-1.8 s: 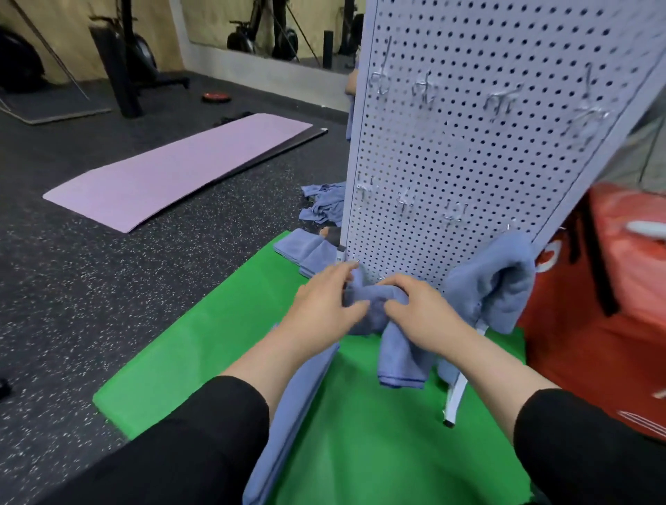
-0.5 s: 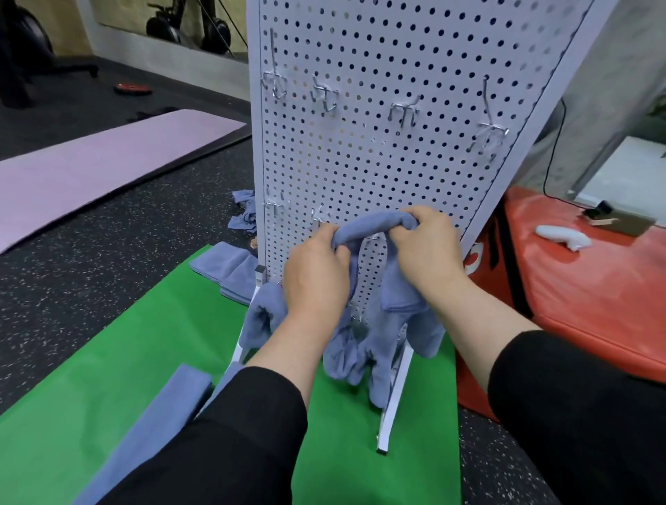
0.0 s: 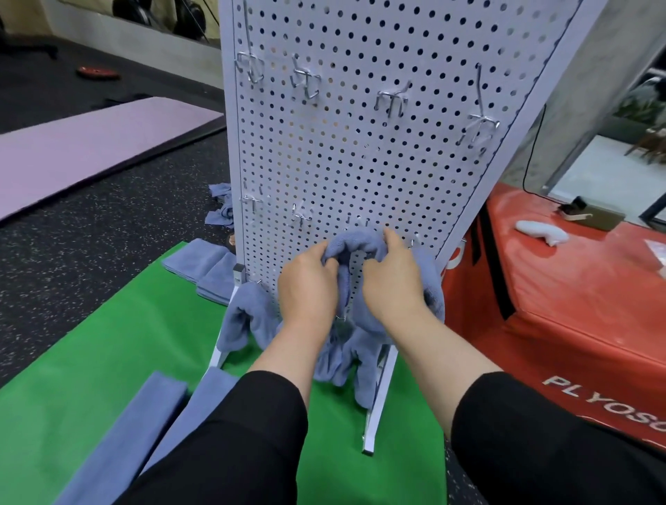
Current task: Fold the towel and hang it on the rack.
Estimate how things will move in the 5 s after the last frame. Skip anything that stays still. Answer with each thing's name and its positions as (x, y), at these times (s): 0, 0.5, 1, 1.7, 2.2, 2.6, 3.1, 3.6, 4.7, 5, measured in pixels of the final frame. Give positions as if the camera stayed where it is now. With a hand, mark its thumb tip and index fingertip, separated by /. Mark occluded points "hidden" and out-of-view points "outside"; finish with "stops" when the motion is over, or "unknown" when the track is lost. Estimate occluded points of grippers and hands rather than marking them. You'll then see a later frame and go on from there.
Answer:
folded blue towel: (356, 250) (361, 246) (349, 259) (369, 269) stops
folded blue towel: (123, 443) (123, 443) (123, 443) (123, 443) (123, 443) (111, 458) (105, 465) (196, 380) (274, 209) (291, 204)
left hand: (324, 259)/(331, 269) (339, 250)/(340, 231) (335, 281)/(342, 253) (294, 318)/(304, 293) (66, 457)/(68, 442) (97, 466)/(86, 473) (116, 423)/(101, 439) (143, 341)/(203, 372) (223, 224)/(230, 213) (247, 213)/(252, 207)
right hand: (375, 260)/(378, 231) (370, 253)/(392, 227) (339, 278)/(372, 255) (331, 352)/(340, 322) (161, 437)/(163, 419) (135, 467)/(129, 435) (133, 415)/(137, 413) (190, 384)/(194, 372) (308, 211)/(298, 192) (321, 203)/(312, 194)

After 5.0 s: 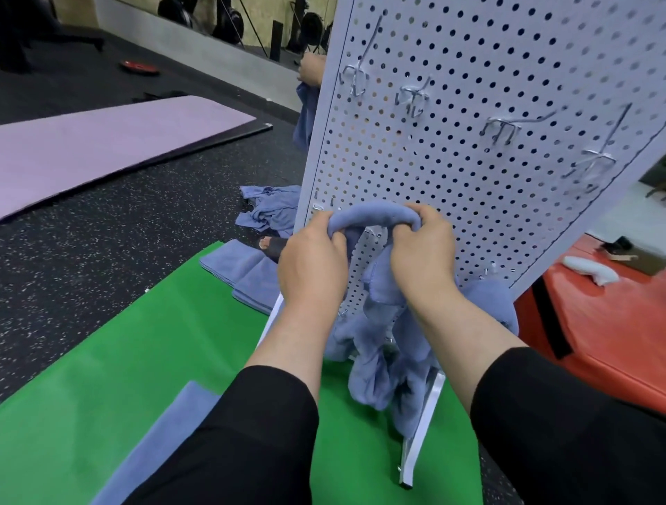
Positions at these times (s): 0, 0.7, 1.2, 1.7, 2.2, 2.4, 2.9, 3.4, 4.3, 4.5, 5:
folded blue towel: (375, 221) (364, 247) (354, 255) stops
folded blue towel: (156, 443) (156, 443) (156, 443) (121, 495) (128, 477) (108, 502) (235, 406) (255, 332) (310, 185) (314, 186) (307, 225)
left hand: (333, 226)/(334, 220) (357, 277)/(356, 249) (245, 343)/(254, 324) (122, 488)/(108, 480) (143, 471)/(127, 484) (157, 440)/(138, 452) (211, 350)/(262, 359) (254, 318)/(253, 281) (269, 185)/(283, 181) (282, 186)/(291, 191) (281, 245)/(294, 234)
right hand: (408, 223)/(396, 212) (361, 277)/(388, 246) (292, 362)/(302, 319) (172, 486)/(166, 456) (181, 474)/(164, 442) (178, 429)/(179, 411) (219, 382)/(241, 354) (290, 316)/(271, 300) (343, 198)/(336, 194) (331, 202)/(333, 199) (325, 224)/(325, 205)

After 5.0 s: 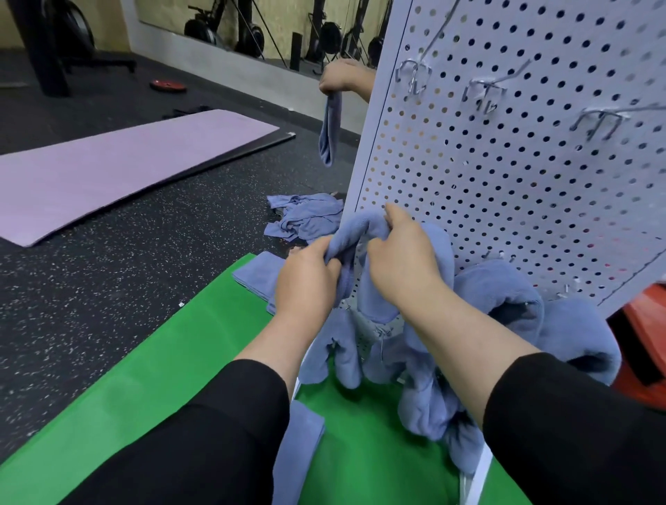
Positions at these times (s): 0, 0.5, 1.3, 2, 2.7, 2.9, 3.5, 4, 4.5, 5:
folded blue towel: (359, 239) (355, 253) stops
folded blue towel: (297, 450) (297, 450) (268, 503) (374, 453) (466, 433) (497, 411) outside outside outside outside
left hand: (328, 262)/(341, 249) (259, 322)/(258, 302) outside (371, 440)/(430, 488) outside/(493, 503) (552, 476)/(536, 455) outside outside outside outside
right hand: (380, 239)/(377, 216) (336, 291)/(329, 255) outside/(282, 481) (383, 494)/(394, 462) outside/(536, 486) (616, 496)/(593, 467) outside outside outside outside

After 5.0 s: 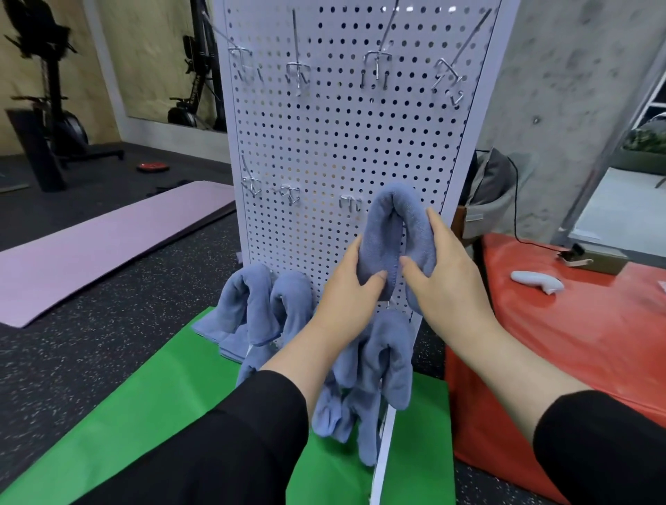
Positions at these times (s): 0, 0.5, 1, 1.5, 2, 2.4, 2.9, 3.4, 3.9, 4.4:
folded blue towel: hidden hidden outside outside outside (283, 477) (304, 381) (314, 295) (307, 229) (300, 177)
left hand: (380, 271)/(375, 238) (261, 330)/(265, 312) outside outside outside (224, 430)/(272, 454) (272, 395)/(266, 386) (264, 304)/(267, 296) (244, 235)/(255, 215) (235, 185)/(252, 171)
right hand: (406, 256)/(428, 206) (308, 320)/(302, 295) outside/(194, 498) outside (210, 498)/(216, 494) (248, 468)/(265, 447) (293, 396)/(278, 399) (307, 304)/(294, 289) (306, 228)/(291, 215) (296, 167)/(286, 158)

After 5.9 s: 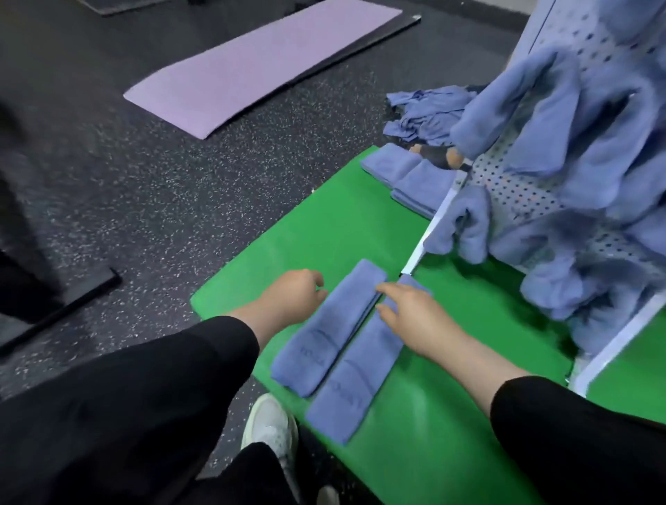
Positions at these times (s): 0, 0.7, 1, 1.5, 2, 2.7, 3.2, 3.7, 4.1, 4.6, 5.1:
folded blue towel: (330, 326) (332, 322) (376, 283) (597, 130) outside outside outside outside outside stops
folded blue towel: hidden hidden (389, 293) (389, 293) (389, 293) (389, 293) (389, 293) (389, 293) (389, 293) (389, 293) (339, 316)
left hand: (323, 290)/(317, 287) (332, 310)/(325, 310) (375, 228)/(379, 238) (530, 105)/(534, 107) (604, 18)/(589, 1) outside outside outside outside (322, 270)/(318, 275) (329, 324)/(318, 323)
right hand: (380, 306)/(377, 288) (345, 306)/(350, 311) (376, 245)/(388, 244) (657, 128)/(628, 106) outside outside outside outside outside (393, 286)/(391, 271) (362, 325)/(350, 315)

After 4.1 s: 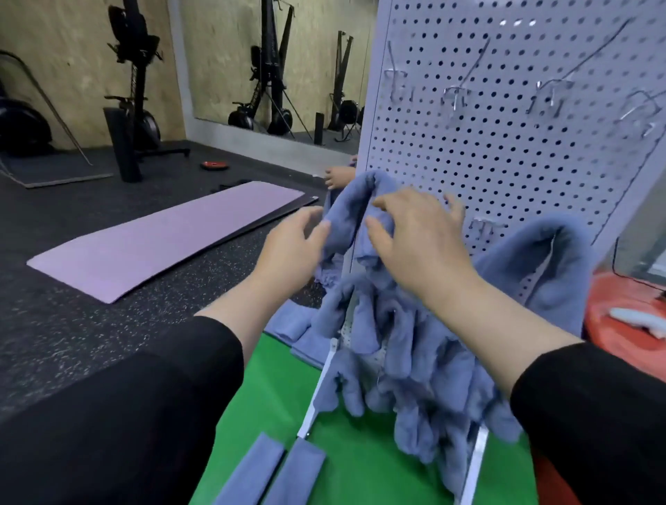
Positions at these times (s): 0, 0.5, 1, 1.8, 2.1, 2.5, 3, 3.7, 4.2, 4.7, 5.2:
folded blue towel: (250, 471) (250, 471) outside (284, 423) (380, 392) (461, 320) (522, 202) (489, 241) (481, 252) (477, 281) hidden
folded blue towel: (297, 474) (297, 474) (297, 474) (297, 474) (297, 474) (297, 474) (297, 474) (297, 474) (297, 474) (297, 474) outside
left hand: (324, 220)/(322, 208) (199, 466)/(197, 472) outside (257, 379)/(288, 405) (348, 376)/(363, 385) (437, 318)/(423, 320) (474, 201)/(491, 191) (471, 226)/(474, 211) (465, 290)/(478, 242) (266, 469)/(268, 458) outside
right hand: (371, 212)/(376, 204) (261, 476)/(264, 457) outside (272, 406)/(288, 388) (378, 386)/(369, 373) (479, 332)/(462, 305) (564, 208)/(544, 193) (505, 249)/(512, 218) (491, 274)/(500, 245) (358, 475)/(353, 449) outside

